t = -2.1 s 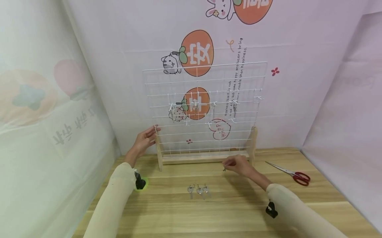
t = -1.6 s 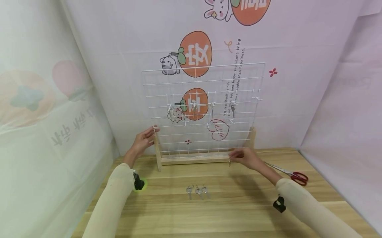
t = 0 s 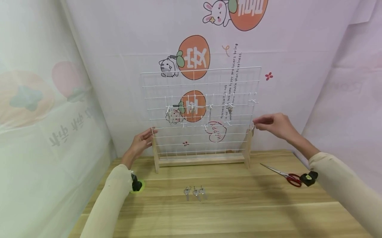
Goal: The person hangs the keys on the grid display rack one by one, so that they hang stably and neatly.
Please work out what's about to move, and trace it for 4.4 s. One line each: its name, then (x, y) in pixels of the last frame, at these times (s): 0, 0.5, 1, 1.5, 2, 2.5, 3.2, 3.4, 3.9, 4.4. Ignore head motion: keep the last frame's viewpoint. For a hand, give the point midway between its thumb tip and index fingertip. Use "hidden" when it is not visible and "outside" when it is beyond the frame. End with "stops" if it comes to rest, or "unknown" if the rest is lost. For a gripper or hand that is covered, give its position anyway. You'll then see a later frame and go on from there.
silver key with ring: (253, 130) (258, 114) (258, 110) (252, 108) stops
right hand: (258, 124) (264, 107) (263, 103) (265, 103) (261, 112) (250, 128) (232, 147) (228, 152) (218, 161) (209, 169)

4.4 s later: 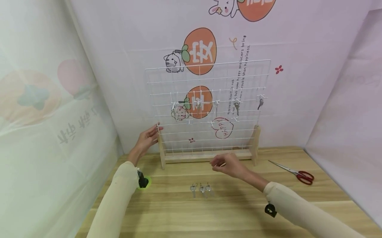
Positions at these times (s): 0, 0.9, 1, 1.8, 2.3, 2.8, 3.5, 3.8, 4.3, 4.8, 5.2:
silver key with ring: (193, 189) (193, 189) (193, 189) (193, 189) (195, 179) (198, 166) (192, 138) (191, 133) (191, 130) stops
right hand: (215, 167) (201, 176) (200, 178) (198, 182) (198, 173) (199, 158) (195, 129) (194, 125) (194, 124) (197, 131) (200, 143)

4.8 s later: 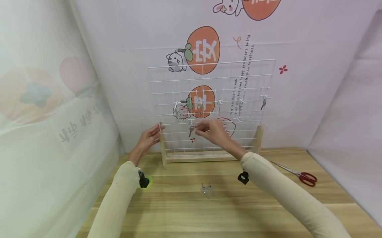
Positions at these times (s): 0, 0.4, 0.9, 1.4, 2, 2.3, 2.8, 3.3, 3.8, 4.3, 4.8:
silver key with ring: (204, 190) (204, 190) (204, 190) (204, 190) (204, 190) (204, 190) (205, 191) (206, 183) (208, 171) (211, 156) (215, 140)
right hand: (199, 131) (202, 143) (205, 161) (207, 175) (206, 185) (206, 186) (206, 183) (208, 174) (211, 164) (214, 149) (218, 133)

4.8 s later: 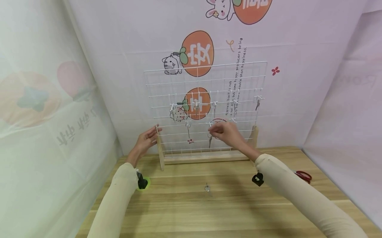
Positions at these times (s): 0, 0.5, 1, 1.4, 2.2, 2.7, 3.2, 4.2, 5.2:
silver key with ring: (211, 140) (211, 134) (212, 134) (212, 133) (210, 131) stops
right hand: (214, 133) (214, 128) (215, 127) (216, 126) (218, 131) (216, 146) (213, 163) (211, 183) (212, 184)

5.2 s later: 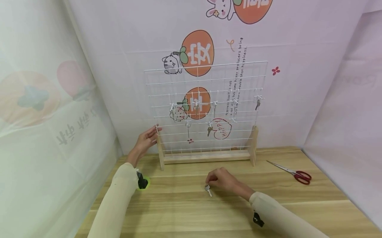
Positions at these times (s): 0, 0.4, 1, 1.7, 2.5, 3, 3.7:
silver key with ring: (208, 190) (210, 188) (217, 177) (224, 162) (233, 140) (236, 132) (237, 130)
right hand: (211, 183) (214, 181) (220, 174) (228, 157) (237, 134) (240, 125) (242, 123)

